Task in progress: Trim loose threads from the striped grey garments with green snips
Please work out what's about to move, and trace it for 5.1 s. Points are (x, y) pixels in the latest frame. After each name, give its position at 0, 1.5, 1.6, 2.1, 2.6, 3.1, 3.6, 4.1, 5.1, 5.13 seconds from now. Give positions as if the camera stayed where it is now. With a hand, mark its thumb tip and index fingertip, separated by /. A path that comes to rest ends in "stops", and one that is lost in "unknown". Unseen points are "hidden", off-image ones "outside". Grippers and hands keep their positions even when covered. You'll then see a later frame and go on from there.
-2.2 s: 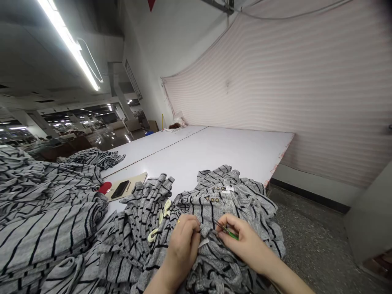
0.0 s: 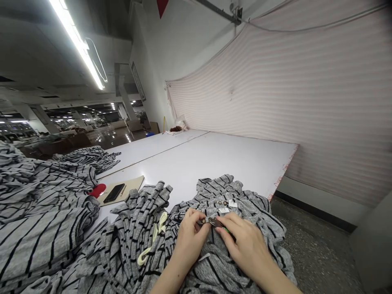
green thread snips: (217, 223) (221, 227) (219, 229) (221, 234) (220, 237) (221, 235) (211, 235) (219, 235) (235, 242) (233, 249)
striped grey garment: (214, 249) (212, 262) (212, 263) (213, 267) (212, 270) (213, 269) (213, 271) (214, 272) (219, 272) (217, 275)
left hand: (207, 222)/(208, 225) (196, 231)/(195, 233) (197, 232)/(197, 232) (202, 237)/(201, 228) (198, 239)/(196, 225) (201, 239)/(199, 224) (203, 242)/(199, 225) (200, 249)/(202, 234) (205, 243)/(208, 232) (203, 245)/(208, 233)
right hand: (222, 227)/(216, 221) (219, 224)/(210, 220) (212, 228)/(205, 224) (214, 233)/(211, 233) (216, 234)/(208, 227) (217, 232)/(209, 230) (217, 238)/(208, 233) (218, 235)/(210, 228) (225, 239)/(218, 231) (223, 245)/(216, 241)

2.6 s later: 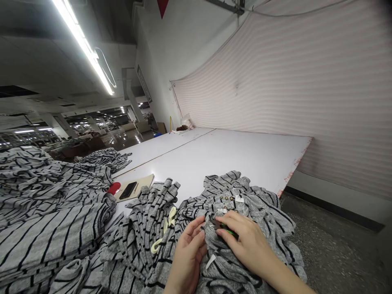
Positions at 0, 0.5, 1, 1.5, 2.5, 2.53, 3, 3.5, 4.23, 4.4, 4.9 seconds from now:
green thread snips: (226, 229) (226, 228) (217, 227) (225, 227) (240, 234) (239, 240) (240, 266) (227, 226) (238, 235) (237, 234) (233, 229)
striped grey garment: (219, 259) (220, 258) (220, 259) (220, 261) (225, 261) (224, 264) (216, 271) (222, 258) stops
left hand: (205, 230)/(203, 218) (207, 230)/(205, 217) (209, 233)/(205, 217) (206, 239)/(208, 225) (212, 235)/(215, 224) (210, 236)/(214, 225) (214, 242)/(217, 242) (211, 226)/(211, 238) (212, 229)/(215, 228) (212, 230)/(217, 229) (209, 216)/(206, 234)
right hand: (222, 226)/(214, 220) (223, 225)/(215, 222) (223, 229)/(214, 225) (223, 227)/(216, 221) (230, 231)/(223, 224) (228, 236)/(222, 232) (227, 267)/(224, 269) (217, 222)/(216, 222) (223, 230)/(219, 234) (222, 229)/(218, 235) (224, 228)/(218, 222)

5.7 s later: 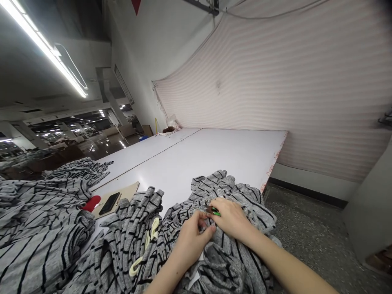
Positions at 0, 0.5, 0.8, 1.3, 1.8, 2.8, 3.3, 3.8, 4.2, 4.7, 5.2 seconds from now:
green thread snips: (214, 212) (228, 203) (227, 206) (230, 209) (221, 210) (216, 209) (218, 207) (237, 206) (230, 213) (239, 209) (244, 222)
striped grey garment: (224, 239) (230, 228) (229, 231) (224, 229) (222, 228) (218, 230) (219, 229) (234, 230) (240, 242) (241, 238) (237, 247)
left hand: (212, 227)/(208, 221) (219, 220)/(211, 219) (215, 216)/(210, 219) (207, 211)/(210, 218) (205, 208)/(208, 219) (205, 212)/(207, 207) (205, 216)/(207, 212) (225, 236)/(229, 241) (229, 232)/(225, 234) (218, 229)/(222, 228) (213, 229)/(219, 231)
right hand: (213, 212)/(214, 213) (218, 200)/(222, 209) (218, 204)/(221, 214) (222, 213)/(223, 213) (223, 210)/(219, 209) (219, 210)/(216, 209) (220, 209)/(218, 208) (229, 206)/(235, 213) (229, 215)/(226, 213) (231, 206)/(234, 215) (238, 224)/(230, 216)

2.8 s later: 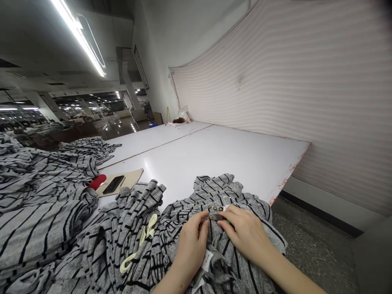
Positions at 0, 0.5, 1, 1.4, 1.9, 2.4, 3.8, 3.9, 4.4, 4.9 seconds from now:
green thread snips: (220, 218) (222, 216) (245, 220) (235, 226) (248, 226) (253, 244) (233, 241) (230, 235) (218, 233) (223, 234)
striped grey garment: (220, 246) (222, 246) (239, 253) (242, 265) (245, 263) (240, 275) (218, 268) (217, 266) stops
left hand: (208, 220)/(210, 213) (207, 224)/(209, 219) (226, 252)/(229, 258) (231, 248)/(225, 248) (220, 243)/(225, 243) (215, 244)/(221, 247) (197, 231)/(190, 223) (198, 233)/(191, 225) (202, 234)/(196, 227) (207, 241)/(194, 221)
right hand: (223, 220)/(219, 218) (225, 219)/(221, 217) (236, 219)/(241, 227) (233, 228)/(230, 225) (239, 221)/(241, 231) (245, 244)/(236, 233) (221, 240)/(224, 240) (220, 238)/(217, 232) (216, 235)/(210, 231) (220, 234)/(214, 232)

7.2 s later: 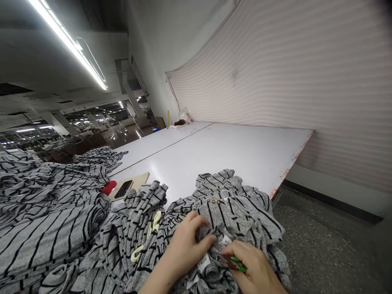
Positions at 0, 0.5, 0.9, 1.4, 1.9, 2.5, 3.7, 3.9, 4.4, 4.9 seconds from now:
green thread snips: (238, 264) (242, 245) (223, 223) (229, 223) (229, 223) (241, 248) (239, 230) (234, 238) (226, 205) (226, 206)
striped grey garment: (217, 261) (218, 255) (217, 255) (215, 256) (215, 257) (226, 277) (228, 276) (228, 277) (220, 266) (220, 266)
striped grey garment: (227, 216) (227, 216) (227, 216) (227, 216) (227, 216) (227, 216) (227, 216) (227, 216) (222, 225) (218, 228)
left hand: (208, 231)/(210, 228) (207, 223)/(207, 230) (207, 218)/(204, 230) (208, 219)/(205, 230) (208, 220)/(206, 230) (204, 242)/(208, 247) (204, 248)/(209, 254) (205, 248)/(212, 254) (211, 222)/(209, 228) (209, 212)/(208, 218)
right hand: (233, 265)/(229, 267) (230, 239)/(231, 247) (213, 221)/(217, 229) (222, 226)/(217, 217) (222, 224)/(216, 218) (229, 245)/(231, 249) (227, 227)/(229, 236) (220, 242)/(222, 243) (221, 204)/(218, 195) (222, 207)/(218, 202)

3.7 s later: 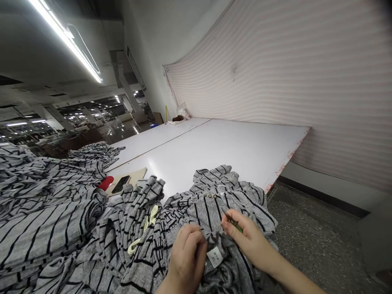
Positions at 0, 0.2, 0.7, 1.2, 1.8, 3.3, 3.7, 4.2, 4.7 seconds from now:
green thread snips: (234, 224) (229, 231) (222, 200) (222, 200) (213, 198) (212, 197) (217, 196) (228, 200) (228, 205)
striped grey garment: (222, 266) (222, 267) (215, 258) (215, 258) hidden hidden hidden hidden hidden
striped grey garment: (214, 212) (214, 212) (217, 219) (215, 223) (211, 219) (209, 217) (210, 217) (212, 222) (217, 229)
left hand: (199, 240)/(204, 246) (201, 241)/(207, 246) (207, 216)/(205, 221) (205, 206)/(204, 212) (204, 205)/(204, 213) (204, 211)/(205, 219) (202, 205)/(201, 204) (201, 205)/(202, 205) (204, 209)/(204, 211)
right hand: (222, 221)/(224, 229) (216, 235)/(217, 235) (217, 199)/(214, 190) (218, 201)/(215, 197) (218, 199)/(215, 196) (214, 196)/(211, 197) (216, 194)/(213, 196) (220, 200)/(217, 195) (220, 209)/(218, 205)

